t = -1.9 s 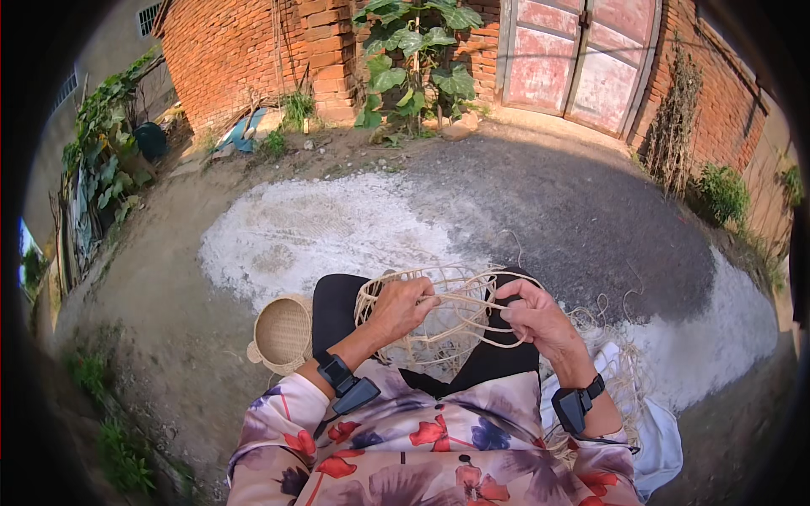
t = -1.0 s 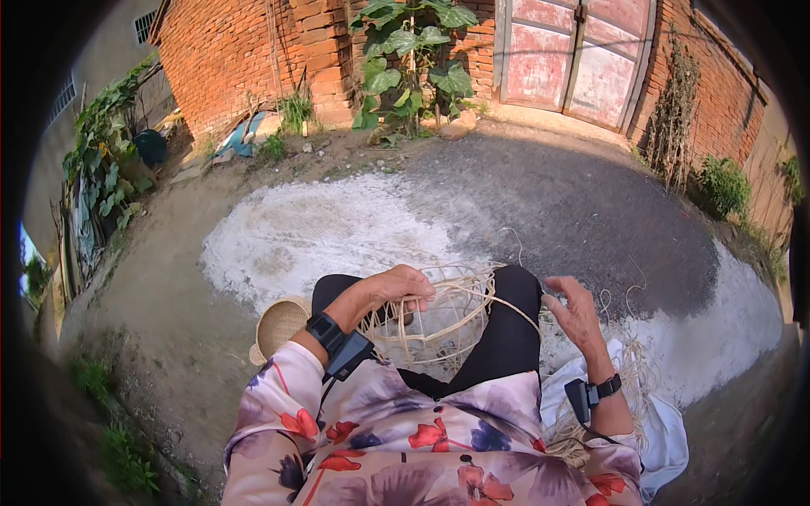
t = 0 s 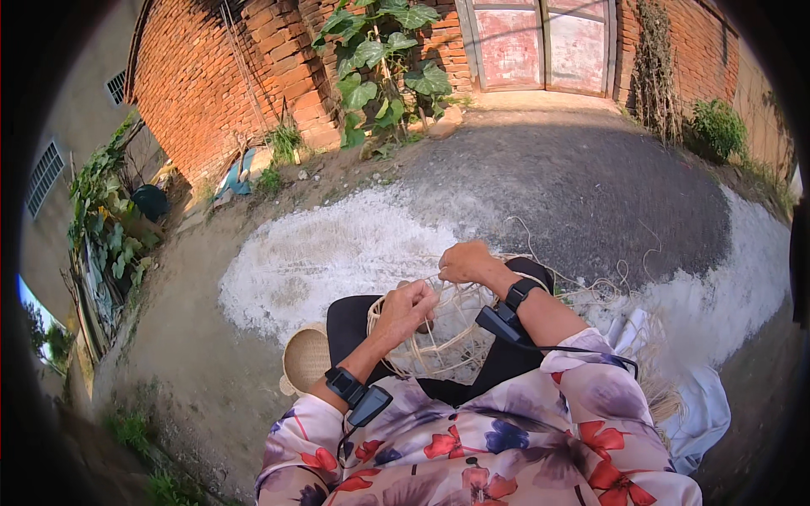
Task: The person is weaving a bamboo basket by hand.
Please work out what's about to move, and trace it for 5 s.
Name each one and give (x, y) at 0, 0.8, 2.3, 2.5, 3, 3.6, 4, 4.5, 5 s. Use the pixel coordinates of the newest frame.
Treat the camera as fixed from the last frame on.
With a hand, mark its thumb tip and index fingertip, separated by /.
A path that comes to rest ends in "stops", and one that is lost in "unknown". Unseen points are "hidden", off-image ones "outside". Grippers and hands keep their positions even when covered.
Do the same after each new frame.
open bamboo basket frame: (433, 329) (435, 327) (429, 301) (429, 296) (377, 245) (419, 273) (430, 323) (425, 325) (432, 322)
long thin bamboo weaving strip: (475, 268) (494, 267) (458, 294) (456, 295) (513, 277) (487, 316) (473, 284) (479, 278) (517, 289)
left hand: (435, 300)/(431, 305) (441, 298)/(435, 315) (423, 257)/(417, 273) (419, 254)/(413, 270) (350, 215)/(357, 233) (399, 237)/(399, 254) (442, 291)/(435, 289) (441, 296)/(435, 304) (446, 295)/(439, 302)
right hand: (444, 276)/(449, 273) (453, 312)/(460, 308) (453, 335)/(448, 328) (457, 339)/(455, 331) (629, 328)/(625, 336) (518, 304)/(522, 291) (471, 286)/(481, 303) (431, 272)/(444, 273) (462, 375)/(449, 358)

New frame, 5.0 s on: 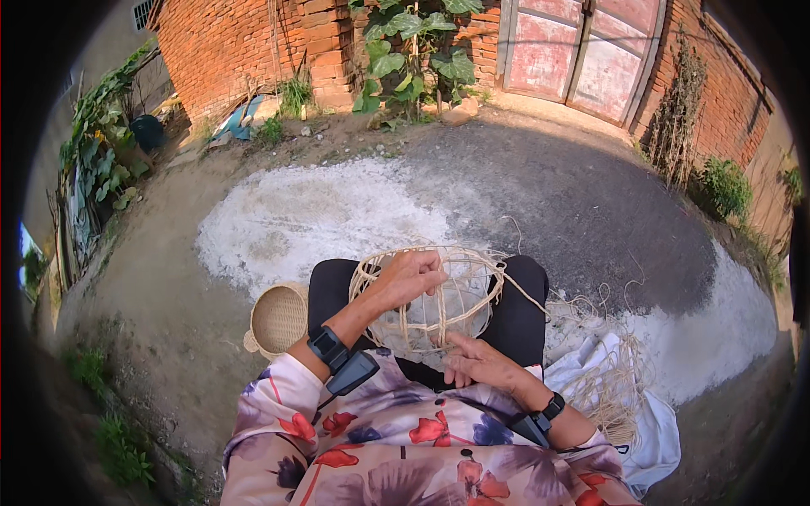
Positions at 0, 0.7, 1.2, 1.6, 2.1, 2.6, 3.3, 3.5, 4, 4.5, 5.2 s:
long thin bamboo weaving strip: (516, 285) (517, 285) (520, 272) (502, 257) (481, 262) (481, 264) (480, 263) (477, 262) (477, 269) (481, 271) (496, 268)
left hand: (444, 276)/(435, 281) (441, 271)/(432, 276) (443, 271)/(433, 271) (448, 274)/(445, 274) (447, 278)/(447, 273) (448, 281)/(448, 273) (449, 284)/(450, 274) (449, 285)/(451, 278) (449, 286)/(448, 281) (438, 290)/(443, 281) (446, 287)/(440, 276)
right hand: (446, 360)/(433, 341) (446, 352)/(433, 345) (446, 352)/(433, 345) (469, 313)/(470, 294) (446, 306)/(456, 297) (441, 306)/(447, 307) (443, 306)/(434, 315) (445, 308)/(436, 316) (461, 296)/(455, 299) (469, 317)/(475, 311) (513, 264)/(512, 255)

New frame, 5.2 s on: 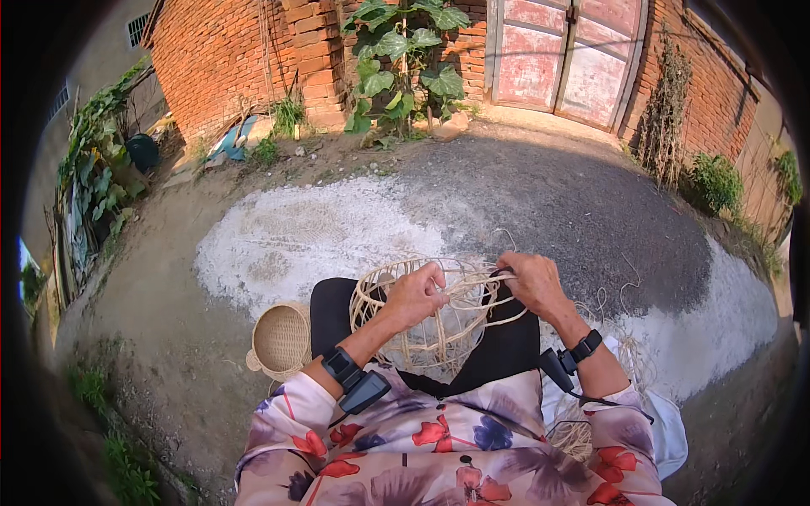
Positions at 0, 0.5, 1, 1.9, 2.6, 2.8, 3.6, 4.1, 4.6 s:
long thin bamboo weaving strip: (491, 280) (555, 281) (515, 276) (514, 277) (469, 274) (503, 271) (508, 285) (501, 282) (502, 279)
left hand: (445, 300)/(438, 289) (444, 299)/(444, 296) (442, 296)/(441, 294) (442, 296)/(450, 287) (444, 295)/(431, 303) (428, 303)/(418, 312) (430, 299)/(423, 305) (437, 301)/(437, 303) (453, 301)/(453, 301)
right hand: (508, 274)/(506, 267) (652, 313)/(662, 308) (493, 311)/(493, 305) (451, 317)/(458, 308) (470, 270)/(471, 273) (559, 251)/(553, 246) (549, 319)/(550, 312) (458, 336)/(455, 321) (449, 341)/(448, 316)

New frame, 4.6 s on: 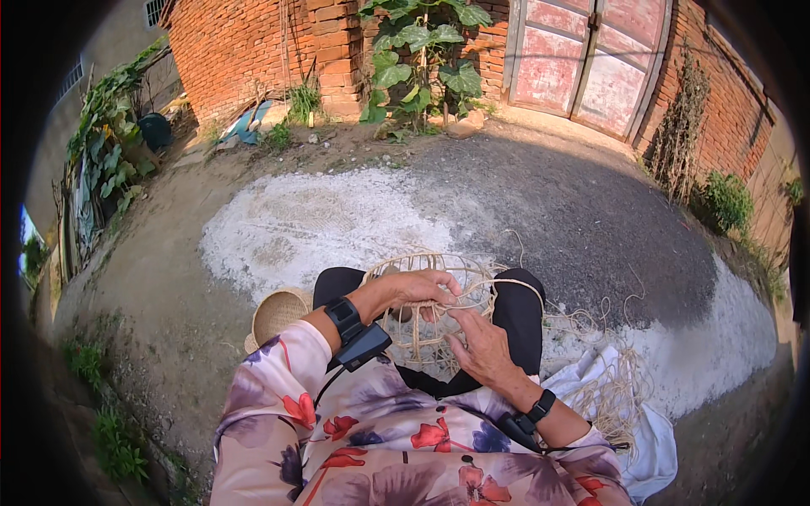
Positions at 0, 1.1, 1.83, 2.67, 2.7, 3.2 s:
long thin bamboo weaving strip: (509, 281) (460, 295) (541, 268) (514, 292) stops
left hand: (458, 299)/(458, 299) (429, 311)/(432, 307) (441, 303)/(429, 311) (437, 303)/(437, 300) stops
right hand: (451, 340)/(452, 314) (466, 295)/(479, 297) (613, 250)/(613, 251) (504, 337)/(503, 333) (494, 339)/(493, 334) (448, 331)/(449, 331)

